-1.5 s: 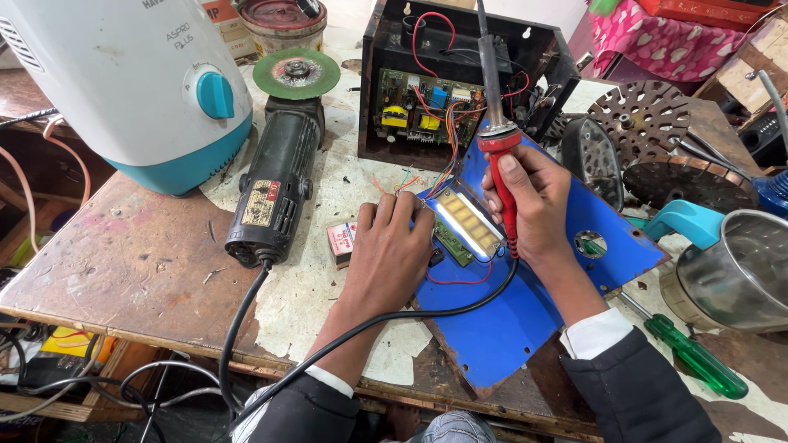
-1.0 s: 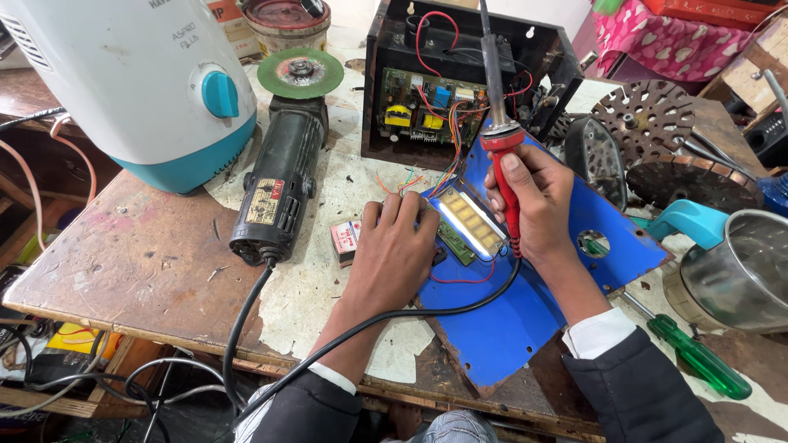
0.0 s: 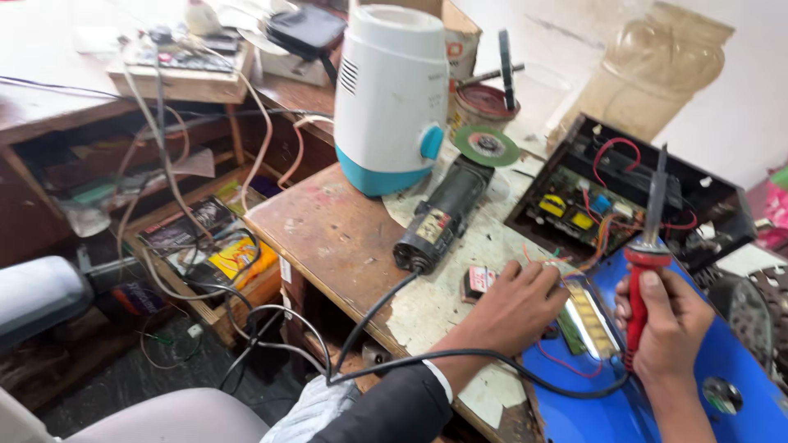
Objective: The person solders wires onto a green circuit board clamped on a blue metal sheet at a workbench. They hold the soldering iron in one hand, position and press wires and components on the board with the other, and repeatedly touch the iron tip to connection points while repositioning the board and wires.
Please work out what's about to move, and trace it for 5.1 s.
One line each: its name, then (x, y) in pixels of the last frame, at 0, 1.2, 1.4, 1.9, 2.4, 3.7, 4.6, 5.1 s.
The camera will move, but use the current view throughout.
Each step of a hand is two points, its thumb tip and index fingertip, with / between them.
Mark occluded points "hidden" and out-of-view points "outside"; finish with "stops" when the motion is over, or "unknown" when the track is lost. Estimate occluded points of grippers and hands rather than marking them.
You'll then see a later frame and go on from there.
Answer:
red-handled soldering iron: (648, 257) (648, 255) (647, 255) (647, 257) (693, 245) (586, 141) (585, 142) (602, 144)
left hand: (548, 308)/(556, 296) (545, 308)/(551, 295) (547, 308)/(549, 296) (545, 308)/(551, 288) (554, 270)/(547, 271) (548, 173)/(552, 199) (548, 174)/(553, 200) (556, 181)/(559, 210)
right hand: (651, 273)/(635, 268) (648, 270)/(632, 269) (648, 271)/(634, 268) (649, 271)/(631, 263) (695, 264)/(665, 258) (563, 331)/(559, 325) (559, 332)/(555, 324) (562, 335)/(553, 323)

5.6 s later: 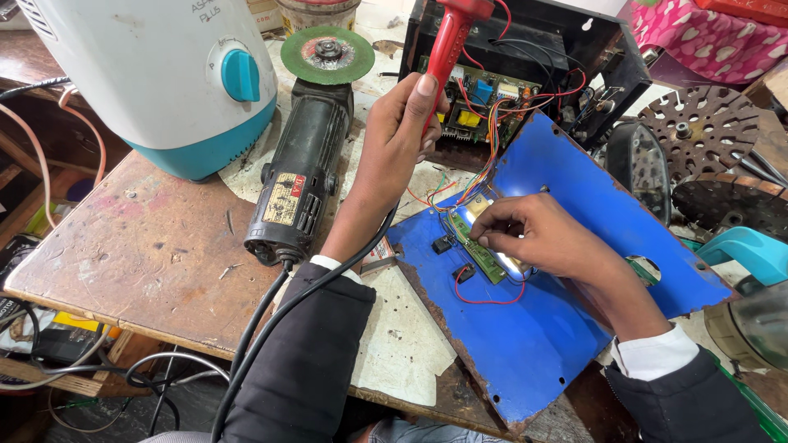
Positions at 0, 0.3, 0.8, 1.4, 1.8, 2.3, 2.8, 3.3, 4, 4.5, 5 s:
red-handled soldering iron: (462, 10) (462, 13) (459, 16) (457, 17) (464, 18) (465, 20) (457, 19) (460, 19) (470, 20) (478, 32) (489, 42)
bent blue metal sheet: (558, 273) (558, 273) (558, 273) (558, 273) (558, 273) (558, 273) (558, 273) (558, 273) (548, 269) stops
left hand: (424, 80)/(442, 114) (427, 79)/(442, 115) (425, 79)/(442, 113) (426, 78)/(441, 114) (430, 84)/(444, 118) (434, 84)/(447, 118) (428, 81)/(443, 116) (431, 85)/(444, 119) (436, 91)/(444, 126) (441, 103)/(447, 136) (450, 112)/(452, 143)
right hand: (483, 241)/(475, 235) (481, 246)/(472, 240) (486, 256)/(473, 252) (492, 256)/(470, 250) (485, 238)/(479, 231) (483, 231)/(481, 226) (475, 245)/(476, 234) (479, 242)/(483, 235) (486, 237)/(480, 235) (479, 242)/(473, 237) (481, 242)/(476, 239)

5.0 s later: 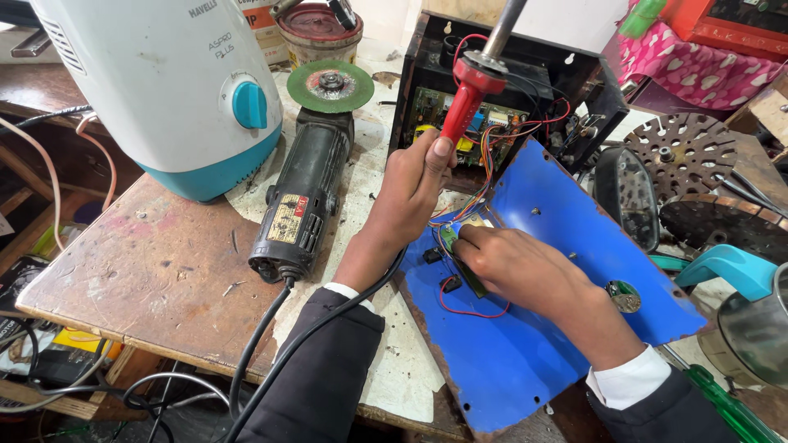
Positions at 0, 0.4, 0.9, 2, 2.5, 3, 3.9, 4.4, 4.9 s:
red-handled soldering iron: (479, 75) (472, 73) (469, 70) (461, 68) (458, 67) (458, 65) (451, 83) (466, 61) (467, 62)
left hand: (444, 138)/(447, 166) (441, 136)/(445, 166) (439, 135)/(444, 164) (434, 132)/(441, 160) (431, 132)/(438, 162) (431, 131)/(438, 161) (431, 128)/(437, 156) (438, 131)/(442, 155) (439, 130)/(442, 155)
right hand: (477, 261)/(472, 258) (482, 257)/(469, 256) (474, 261)/(467, 255) (473, 282)/(462, 261) (475, 285)/(457, 269) (470, 280)/(465, 255) stops

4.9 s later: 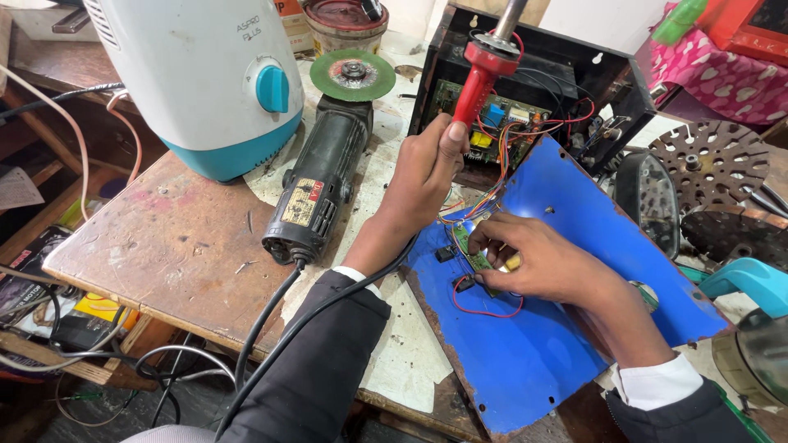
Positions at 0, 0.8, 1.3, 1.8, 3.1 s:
red-handled soldering iron: (491, 57) (473, 50) stops
left hand: (458, 124)/(459, 150) (446, 119)/(450, 149) stops

